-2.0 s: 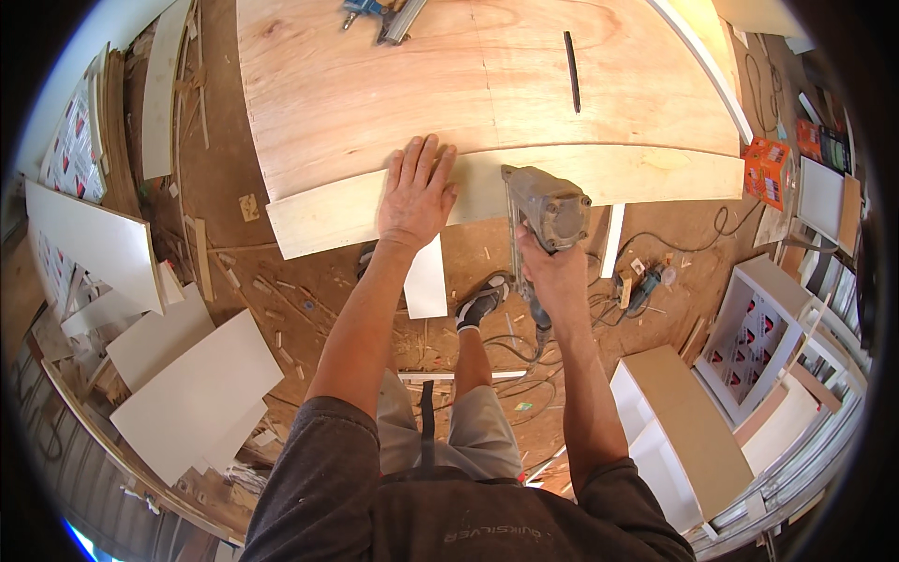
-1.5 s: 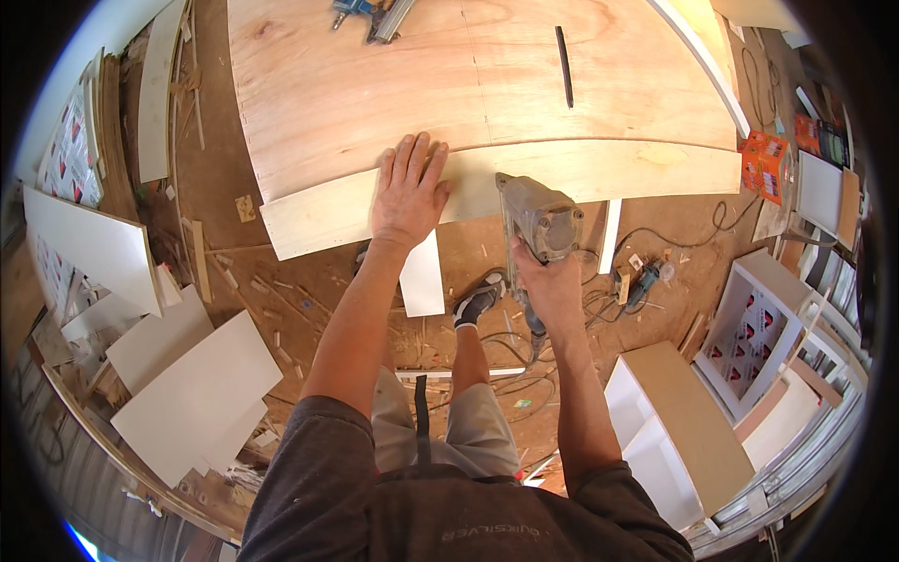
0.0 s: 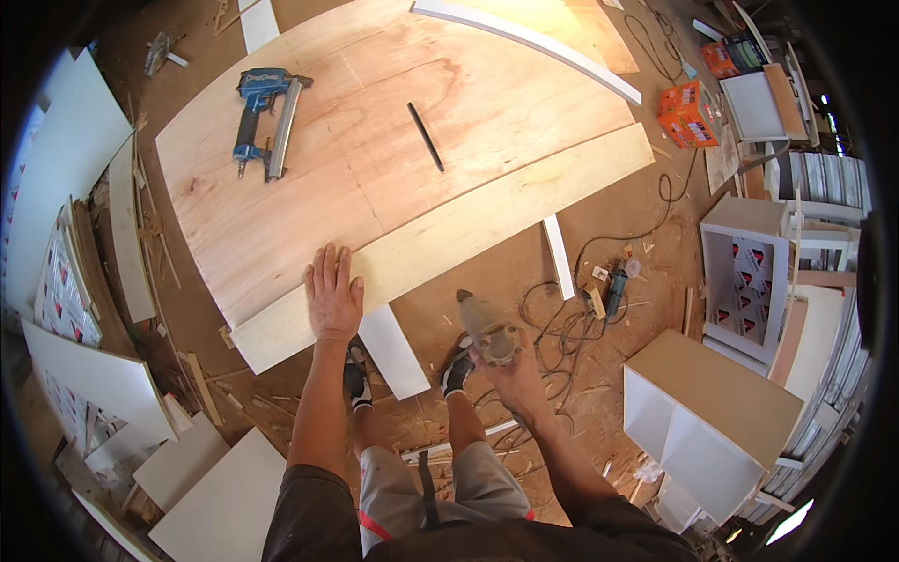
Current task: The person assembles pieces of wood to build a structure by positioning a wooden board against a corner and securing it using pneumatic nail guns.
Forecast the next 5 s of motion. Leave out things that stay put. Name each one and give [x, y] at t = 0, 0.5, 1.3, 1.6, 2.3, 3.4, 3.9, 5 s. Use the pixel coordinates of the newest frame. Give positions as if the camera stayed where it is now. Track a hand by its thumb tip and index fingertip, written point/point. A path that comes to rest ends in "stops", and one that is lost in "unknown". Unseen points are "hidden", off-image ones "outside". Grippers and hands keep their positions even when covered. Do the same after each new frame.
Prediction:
gray pneumatic nail gun: [490, 332] [469, 268] [410, 243] stops
narrow bare wood strip: hidden hidden [763, 504] [763, 504] [763, 504] [757, 508] [787, 461] outside
left hand: [357, 278]/[344, 247] [355, 272]/[346, 241] [316, 463]/[301, 440] [265, 394]/[261, 374] [358, 464]/[355, 446] [329, 520]/[326, 502] [170, 513]/[173, 502] [56, 321]/[64, 317]
right hand: [478, 358]/[489, 329] [477, 304]/[468, 263] [479, 374]/[482, 350] [505, 512]/[511, 501] [703, 511]/[697, 493] [749, 489]/[748, 484] [660, 505]/[678, 476] [111, 141]/[139, 124]

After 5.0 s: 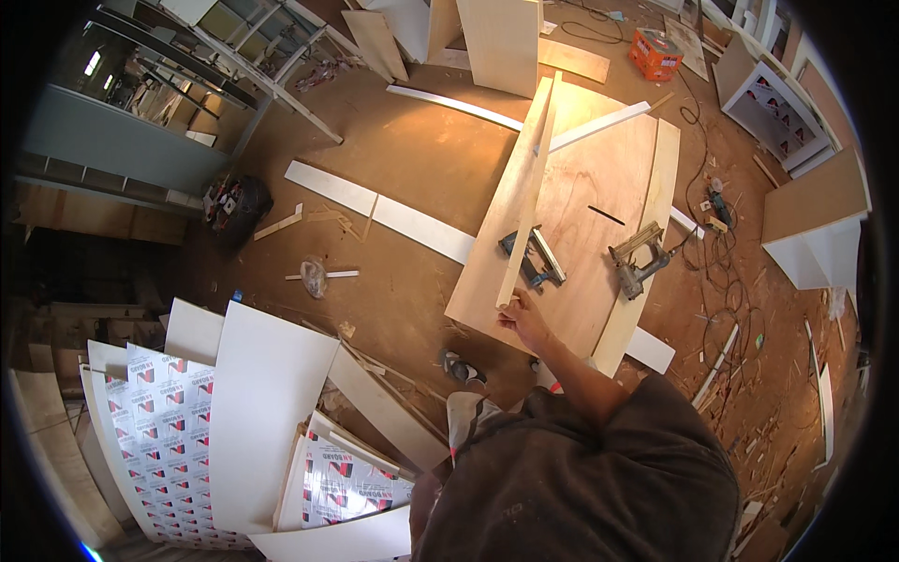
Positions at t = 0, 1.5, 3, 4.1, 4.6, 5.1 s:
narrow bare wood strip: [534, 183] [509, 173] [504, 220] [504, 213] [491, 220] [495, 195]
left hand: [436, 471]/[435, 467] [324, 143]/[329, 141] [497, 199]/[508, 202] [491, 208]/[504, 216] [464, 271]/[472, 286] [460, 272]/[471, 286]
right hand: [503, 304]/[505, 290] [420, 300]/[429, 308] [450, 317]/[451, 318] [449, 319]/[448, 316] [449, 316]/[449, 315] [491, 316]/[495, 321]

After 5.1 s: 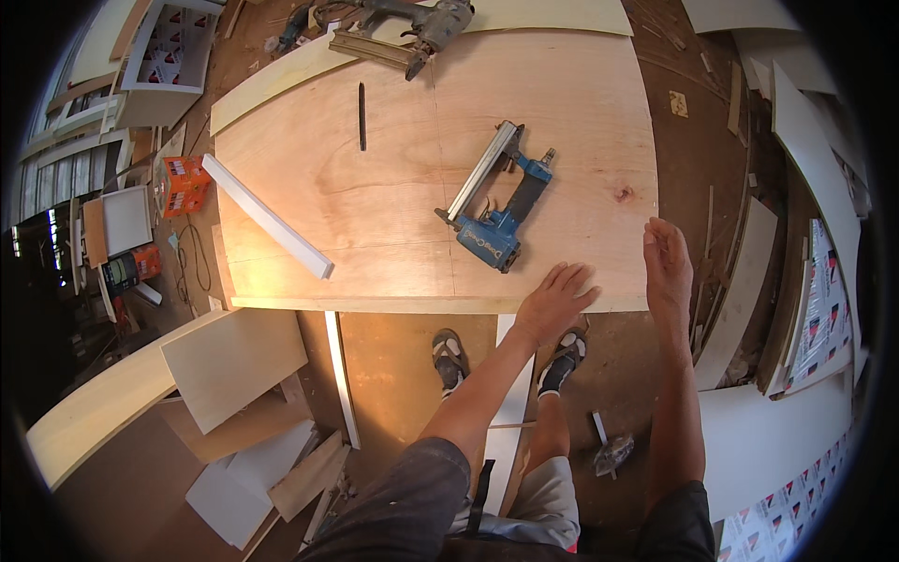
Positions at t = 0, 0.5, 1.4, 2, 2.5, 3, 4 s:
gray pneumatic nail gun: [412, 28] [412, 28] [449, 40] [696, 532] [618, 488] [618, 455] [605, 418]
narrow bare wood strip: [428, 305] [417, 305] [417, 301] [417, 301] [417, 301] [417, 301] [432, 263]
left hand: [580, 311]/[598, 286] [593, 304]/[604, 275] [478, 448]/[446, 429] [557, 541]/[581, 497] [615, 522]/[605, 496] [631, 463]/[614, 455] [625, 297]/[639, 276]
right hand: [653, 234]/[654, 221] [500, 39]/[509, 27] [460, 36]/[479, 17] [692, 545]/[694, 541] [630, 494]/[620, 488] [632, 486]/[655, 460] [598, 430]/[611, 415]

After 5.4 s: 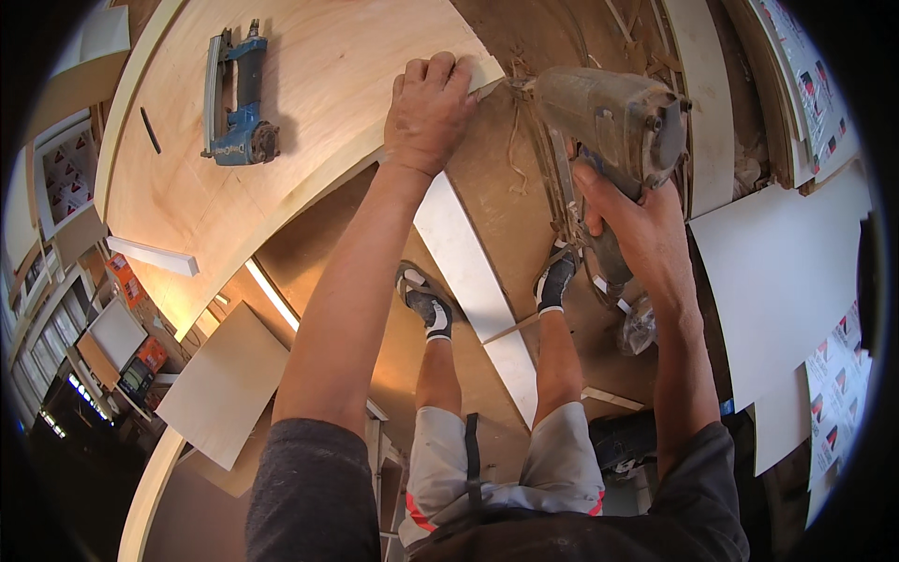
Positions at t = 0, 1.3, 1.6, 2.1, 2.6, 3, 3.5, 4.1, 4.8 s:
gray pneumatic nail gun: [607, 148] [589, 107] [580, 112] [579, 117] [446, 164] [452, 159] [404, 181] [315, 219] [302, 235]
narrow bare wood strip: [302, 194] [304, 197] [302, 196] [330, 163] [321, 179] [322, 181] [313, 188] [311, 192] [301, 201]
left hand: [473, 93]/[474, 57] [471, 93]/[475, 65] [402, 146]/[391, 109] [320, 193]/[308, 171] [322, 193]/[310, 168] [325, 192]/[310, 167] [281, 231]/[265, 210] stops
right hand: [581, 172]/[582, 171] [557, 131]/[578, 147] [556, 127]/[568, 141] [551, 135]/[560, 130] [429, 190]/[456, 195] [437, 183]/[462, 200] [394, 211]/[421, 205] [314, 254]/[345, 243] [303, 267]/[330, 257]

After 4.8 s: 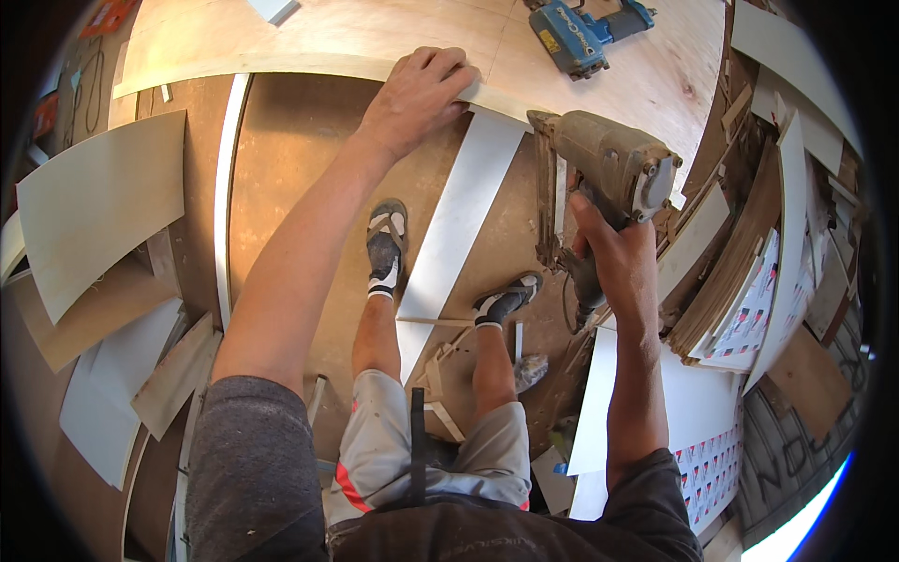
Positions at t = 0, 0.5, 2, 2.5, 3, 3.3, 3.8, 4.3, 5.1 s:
gray pneumatic nail gun: [601, 180] [574, 157] [567, 163] [583, 148] [595, 149] [592, 141] [577, 136] [575, 123] outside
narrow bare wood strip: [421, 80] [424, 79] [309, 65] [298, 63] [281, 80] [256, 83] [225, 82] [226, 79] [299, 75]
left hand: [454, 101]/[477, 73] [458, 98]/[475, 76] [224, 65]/[237, 74] [218, 60]/[232, 75] [148, 89]/[170, 94] [134, 95]/[146, 100] [135, 89]/[140, 89] [135, 89]/[145, 90] [134, 97]/[140, 94]
right hand: [575, 198]/[579, 208] [546, 177]/[555, 185] [531, 167]/[547, 174] [547, 149]/[562, 157] [562, 150]/[576, 156] [563, 140]/[581, 148] [542, 133]/[561, 134] [534, 131]/[557, 122] outside

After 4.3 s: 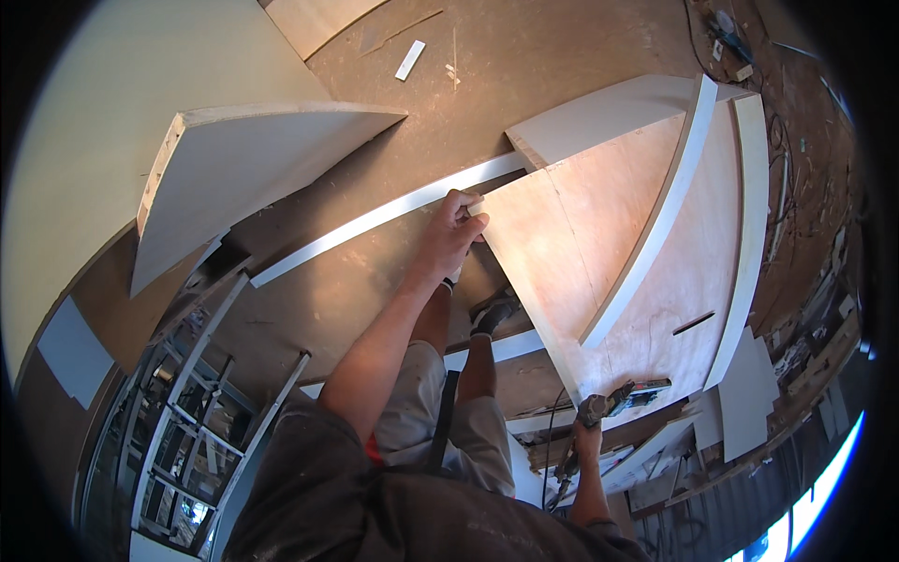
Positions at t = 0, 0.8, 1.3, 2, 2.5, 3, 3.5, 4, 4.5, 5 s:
gray pneumatic nail gun: [589, 419] [648, 421] [689, 381] [678, 358] [679, 359] [679, 359] [679, 359] [679, 359] [679, 370] [671, 394]
blue pneumatic staple gun: [636, 395] [636, 395] [636, 395] [636, 395] [636, 395] [636, 400] [633, 418] [654, 439] stops
narrow bare wood strip: [532, 309] [544, 349] [532, 348] [522, 350] [516, 348] [516, 344] [521, 346] [531, 348] stops
left hand: [487, 215]/[479, 200] [469, 201]/[465, 183] [451, 181]/[449, 175] [476, 229]/[478, 220] [472, 225]/[476, 220] [469, 220]/[466, 214] [489, 244]/[478, 243] [520, 336]/[500, 337] [617, 402]/[607, 396] [664, 391]/[654, 388]
right hand: [578, 420]/[585, 416] [646, 439]/[664, 413] [684, 393]/[702, 375] [677, 373]/[696, 360] [643, 405]/[654, 397] [617, 405]/[626, 396] [597, 407]/[610, 400] [674, 393]/[687, 389] [655, 395]/[660, 390] [629, 427]/[630, 416]

